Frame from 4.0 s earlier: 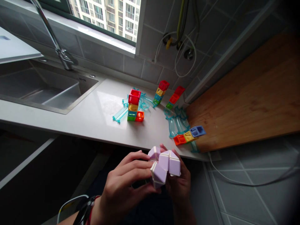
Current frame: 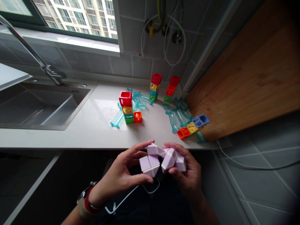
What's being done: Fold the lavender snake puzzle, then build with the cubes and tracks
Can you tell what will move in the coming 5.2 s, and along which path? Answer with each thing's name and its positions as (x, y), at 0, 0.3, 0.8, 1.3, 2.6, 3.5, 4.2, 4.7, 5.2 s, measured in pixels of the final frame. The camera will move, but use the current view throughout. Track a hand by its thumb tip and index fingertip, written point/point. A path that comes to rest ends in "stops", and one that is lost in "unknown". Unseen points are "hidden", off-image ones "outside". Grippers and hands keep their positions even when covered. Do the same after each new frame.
lavender snake puzzle: (162, 159) (163, 160) (161, 169) (162, 179) (138, 191) (158, 175) (157, 121) (151, 73) (114, 78)
left hand: (153, 183)/(153, 144) (155, 183)/(152, 147) (149, 194)/(151, 153) outside/(147, 161) (138, 203)/(136, 162) (158, 166)/(158, 149) (157, 126)/(153, 114) (154, 82)/(154, 54) (118, 82)/(111, 73)
right hand: (170, 170)/(172, 146) (173, 162)/(169, 148) (171, 187)/(169, 160) (166, 209)/(169, 178) outside/(169, 196) (174, 175)/(170, 153) (169, 127)/(171, 115) (174, 124)/(170, 119) (158, 129)/(154, 128)

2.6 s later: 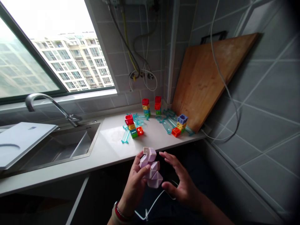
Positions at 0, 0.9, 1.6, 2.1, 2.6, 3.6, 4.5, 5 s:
lavender snake puzzle: (151, 167) (162, 159) (152, 128) (140, 102) (117, 110) (116, 120) stops
left hand: (150, 163)/(145, 151) (159, 150)/(158, 144) (152, 128)/(149, 124) (143, 105)/(139, 93) (121, 112)/(115, 108) (114, 120)/(108, 120) (138, 152)/(134, 152) unknown
right hand: (162, 186)/(164, 154) (169, 151)/(164, 141) (159, 127)/(159, 120) (164, 126)/(161, 124) (156, 133)/(153, 134) (155, 132)/(154, 135) (151, 137)/(152, 140) unknown

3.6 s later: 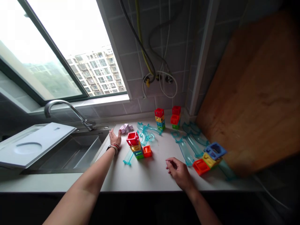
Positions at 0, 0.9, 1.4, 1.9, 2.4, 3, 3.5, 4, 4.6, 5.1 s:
left hand: (122, 130)/(117, 129) (130, 206)/(127, 202) unknown
right hand: (167, 161)/(165, 162) (159, 171)/(160, 172) unknown

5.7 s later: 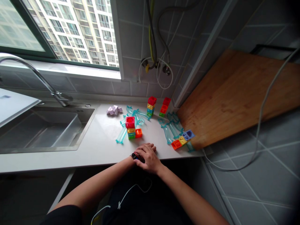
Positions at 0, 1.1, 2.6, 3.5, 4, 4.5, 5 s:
yellow-blue-green cube stack: (132, 134) (130, 134) (137, 137) (138, 135) (137, 135) (137, 135) (137, 138)
red cube: (130, 122) (130, 123) (138, 128) (155, 132) (158, 145) stops
orange cube: (139, 133) (139, 134) (149, 136) stops
left hand: (148, 154)/(150, 143) (133, 137)/(124, 126) (139, 138)/(136, 131) (138, 138)/(137, 130) (138, 138)/(137, 132) (140, 141)/(137, 134) (132, 173)/(127, 160)
right hand: (135, 161)/(134, 152) (138, 137)/(135, 130) (150, 138)/(152, 130) (155, 135)/(158, 129) (157, 150)/(163, 141) (160, 151)/(164, 140) (160, 152)/(161, 143)

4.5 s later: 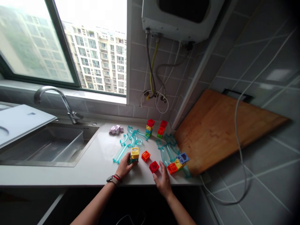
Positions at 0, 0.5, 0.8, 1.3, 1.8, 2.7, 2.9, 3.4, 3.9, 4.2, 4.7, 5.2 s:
red-yellow-blue-green cube stack: (150, 129) (150, 129) (150, 129) (150, 129) (150, 129) (149, 131) (149, 131) (151, 126) (153, 122) (155, 118) (159, 123) (160, 149)
left hand: (137, 161)/(134, 153) (124, 197)/(122, 181) (121, 197)/(120, 182) (153, 183)/(158, 170) (154, 175)/(155, 166) (152, 179)/(154, 168) (152, 179)/(155, 168) (153, 179)/(155, 169) (153, 178)/(154, 168) (153, 178)/(154, 168) (152, 177)/(154, 166) (155, 173)/(152, 162)
right hand: (155, 174)/(160, 162) (156, 175)/(157, 164) (156, 175)/(156, 166) (158, 174)/(156, 166) (160, 173)/(157, 166) (146, 125)/(146, 121) (145, 126)/(145, 123) unknown

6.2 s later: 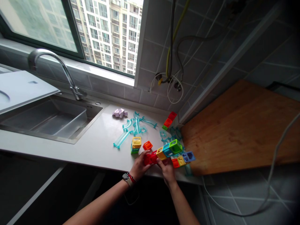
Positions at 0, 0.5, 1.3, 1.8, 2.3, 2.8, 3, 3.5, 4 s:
red cube: (147, 159) (147, 160) (147, 159) (148, 160) (149, 164) (148, 174) (138, 212) outside outside
red-yellow-blue-green cube stack: (165, 151) (165, 152) (164, 147) (162, 154) (155, 155) (157, 159) (151, 181) (141, 218) outside
left hand: (152, 164)/(150, 151) (151, 164)/(151, 152) (154, 167)/(152, 153) (153, 166)/(153, 157) (153, 166)/(153, 157) (153, 177)/(152, 165) (148, 197)/(149, 180) outside/(140, 217) outside
right hand: (157, 159)/(161, 152) (155, 158)/(161, 154) (158, 155)/(159, 153) (155, 162)/(157, 159) (153, 165)/(156, 159) (157, 169)/(159, 156) (154, 184)/(156, 169) (149, 210)/(148, 193) outside/(148, 213)

